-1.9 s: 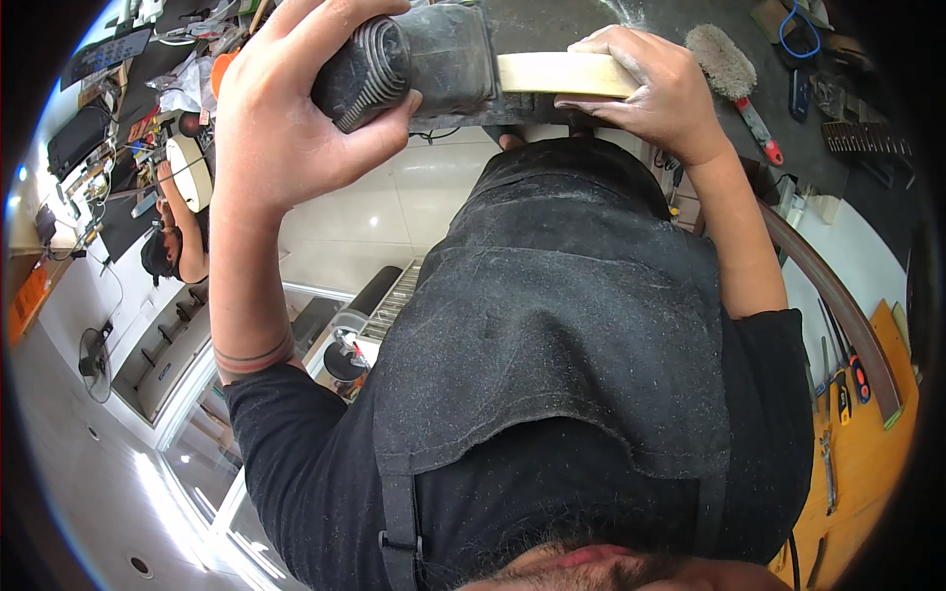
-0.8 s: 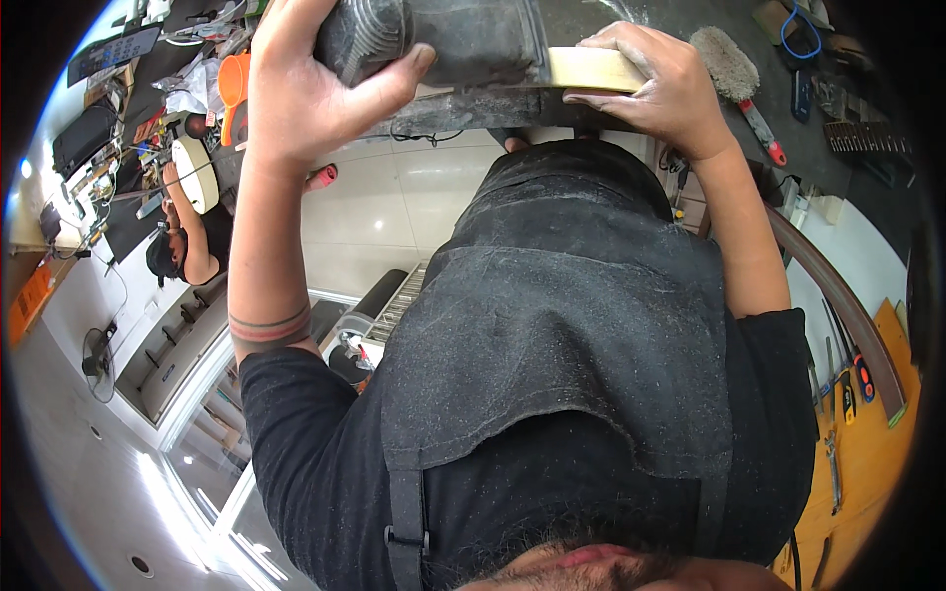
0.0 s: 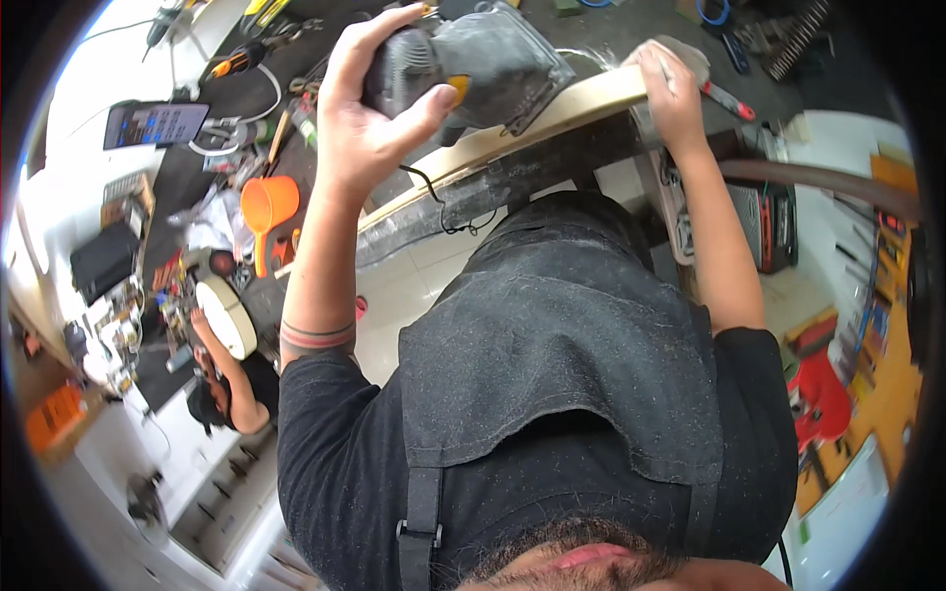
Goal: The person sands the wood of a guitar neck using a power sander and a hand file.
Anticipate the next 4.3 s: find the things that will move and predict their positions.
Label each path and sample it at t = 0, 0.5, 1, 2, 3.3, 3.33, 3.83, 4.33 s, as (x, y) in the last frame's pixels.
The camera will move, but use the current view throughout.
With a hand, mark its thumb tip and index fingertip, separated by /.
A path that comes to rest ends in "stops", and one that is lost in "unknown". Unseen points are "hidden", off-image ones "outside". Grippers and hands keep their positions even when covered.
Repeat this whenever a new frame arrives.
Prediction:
gray and black power sander: (470, 71) (528, 66) (543, 68) stops
unfinished pale wooden guitar: (544, 118) (528, 128) stops
left hand: (455, 87)/(417, 6) (523, 69)/outside (534, 61)/outside (531, 62)/outside (546, 61)/outside (545, 61)/outside (544, 56)/outside (551, 51)/outside
right hand: (642, 50)/(637, 61) (647, 57)/(650, 45) (647, 57)/(655, 41) (654, 48)/(647, 54) (667, 51)/(652, 62) (667, 49)/(652, 61) (671, 44)/(650, 58) (657, 43)/(649, 48)

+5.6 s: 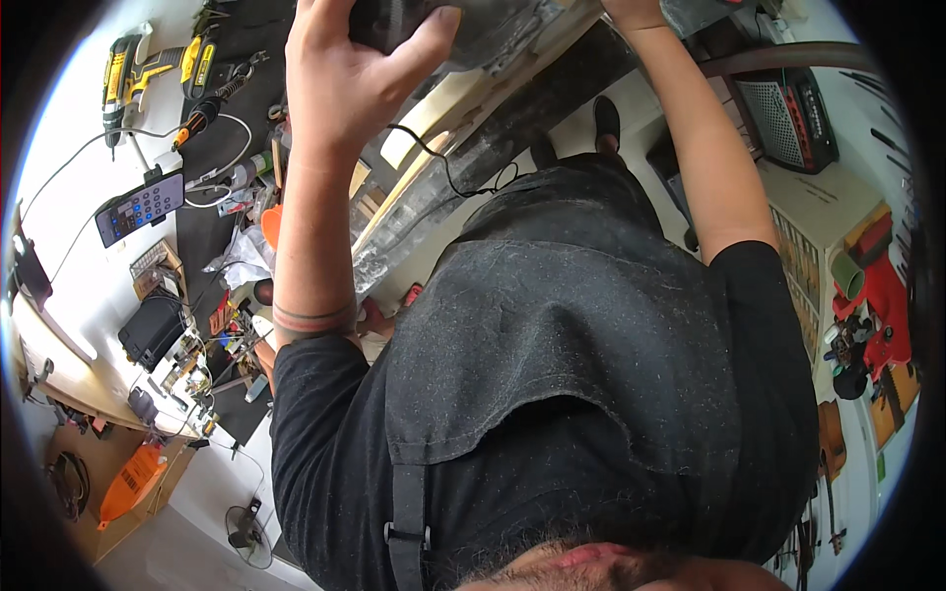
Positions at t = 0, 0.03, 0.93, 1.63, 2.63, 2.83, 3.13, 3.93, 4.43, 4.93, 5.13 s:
gray and black power sander: (461, 25) (466, 25) (454, 26) (476, 4) (471, 45) (478, 44) (474, 50) (463, 61) (472, 67) (483, 93) (489, 85)
unfinished pale wooden guitar: (485, 86) (484, 85) (508, 84) (502, 75) (546, 11) (551, 10) (546, 13) (537, 18) stops
left hand: (468, 7)/outside (478, 2)/outside (423, 55)/outside (448, 2)/outside (431, 81)/outside (439, 76)/outside (434, 84)/outside (435, 92)/outside (436, 107)/(439, 9) (448, 139)/(462, 38) (455, 131)/(468, 31)

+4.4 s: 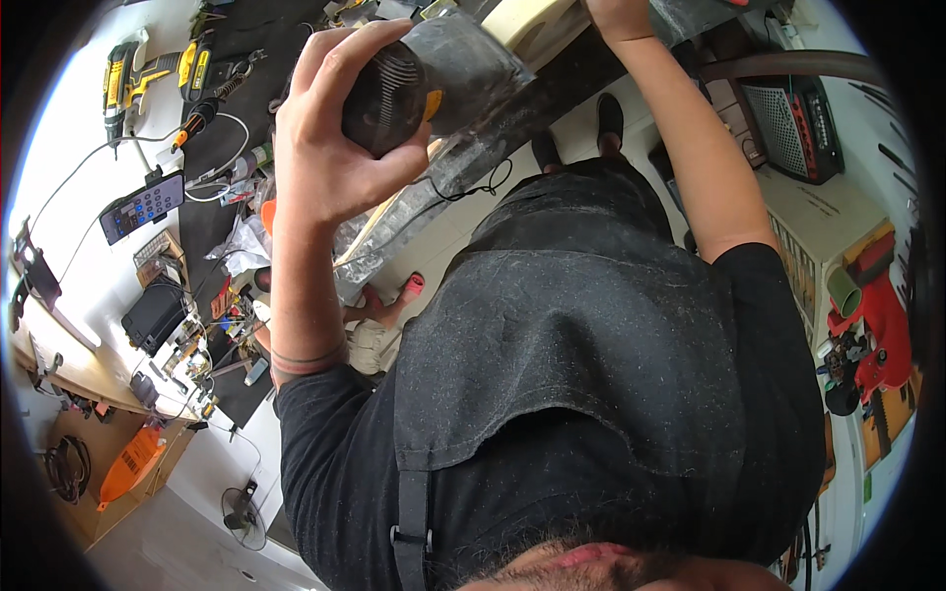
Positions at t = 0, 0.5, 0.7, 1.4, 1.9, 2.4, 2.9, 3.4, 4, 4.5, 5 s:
gray and black power sander: (439, 84) (449, 110) (455, 102) (458, 106) (458, 129) (463, 115) (475, 109) (467, 119) (462, 113) (459, 109) (454, 108)
left hand: (406, 122)/(404, 28) (419, 153)/(425, 58) (425, 146)/(430, 51) (428, 159)/(423, 62) (428, 178)/(423, 87) (434, 176)/(427, 75) (442, 166)/(433, 68) (438, 179)/(415, 82) unknown

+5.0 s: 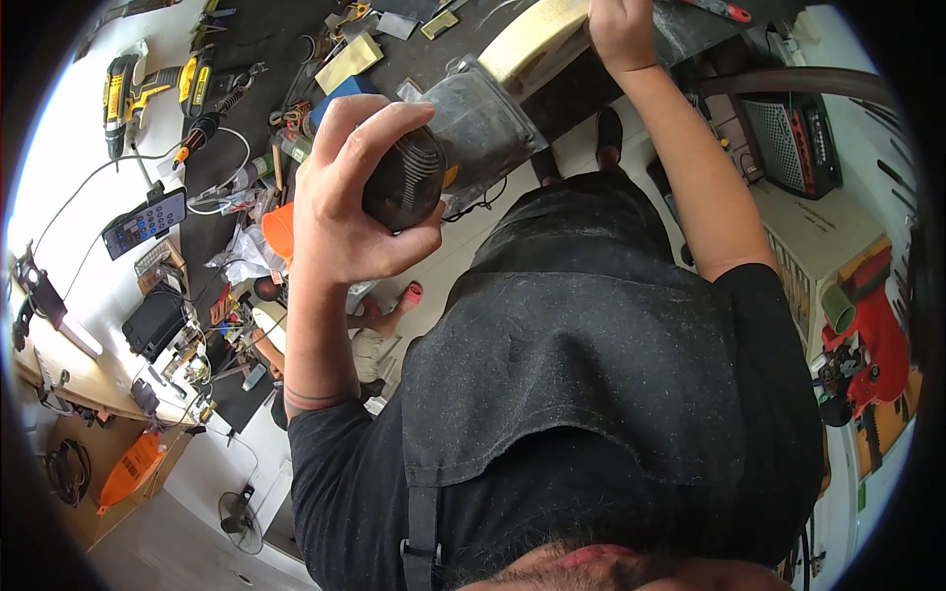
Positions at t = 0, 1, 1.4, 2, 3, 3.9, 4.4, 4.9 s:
gray and black power sander: (451, 145) (444, 141) (441, 134) (433, 114) (433, 103) (433, 87) (416, 111) (413, 115)
left hand: (424, 201)/(432, 109) (418, 196)/(425, 105) (417, 190)/(413, 96) (414, 168)/(415, 75) (404, 151)/(407, 56) (428, 123)/(417, 26) (406, 145)/(408, 59) (408, 150)/(411, 62)

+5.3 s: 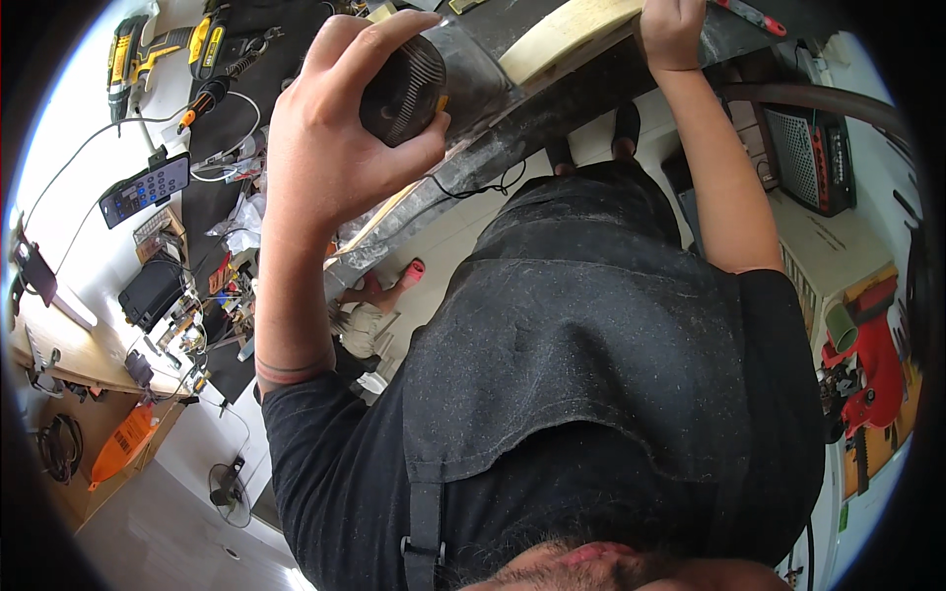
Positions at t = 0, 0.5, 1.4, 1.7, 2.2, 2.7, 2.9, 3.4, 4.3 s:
gray and black power sander: (440, 80) (434, 73) (424, 53) (422, 51) (425, 60) stops
unfinished pale wooden guitar: (548, 44) (550, 44) (539, 55) (539, 54) (544, 53) (533, 63) (542, 54) (533, 63) (529, 62)
left hand: (434, 115)/(445, 21) (425, 104)/(432, 13) (417, 85)/outside (415, 85)/outside (419, 88)/outside (416, 86)/(422, 3) (422, 88)/(423, 1) (420, 86)/(425, 2) (423, 92)/(432, 7)

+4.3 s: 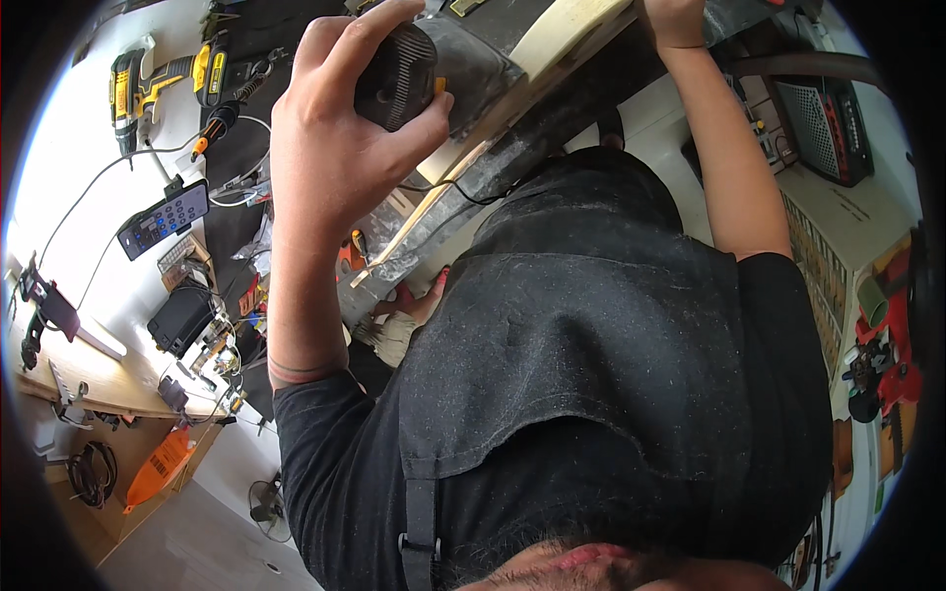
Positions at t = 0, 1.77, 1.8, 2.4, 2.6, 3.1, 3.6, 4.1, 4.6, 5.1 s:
gray and black power sander: (440, 66) (418, 185) (422, 177) (403, 193) (376, 198) (402, 202) (432, 169) (457, 150) (437, 158) (426, 174)
unfinished pale wooden guitar: (542, 56) (528, 68) (540, 61) (514, 95) (509, 105) (512, 86) (522, 70) (533, 64) stops
left hand: (442, 96)/(440, 6) (408, 213)/(409, 123) (409, 218)/(407, 129) (405, 214)/(414, 130) (379, 218)/(375, 134) (402, 232)/(367, 177) (422, 203)/(416, 129) (456, 176)/(447, 95) (433, 191)/(414, 121) (419, 207)/(393, 147)
right hand: outside outside outside outside (553, 5)/(601, 1) (580, 42)/outside (572, 46)/outside stops

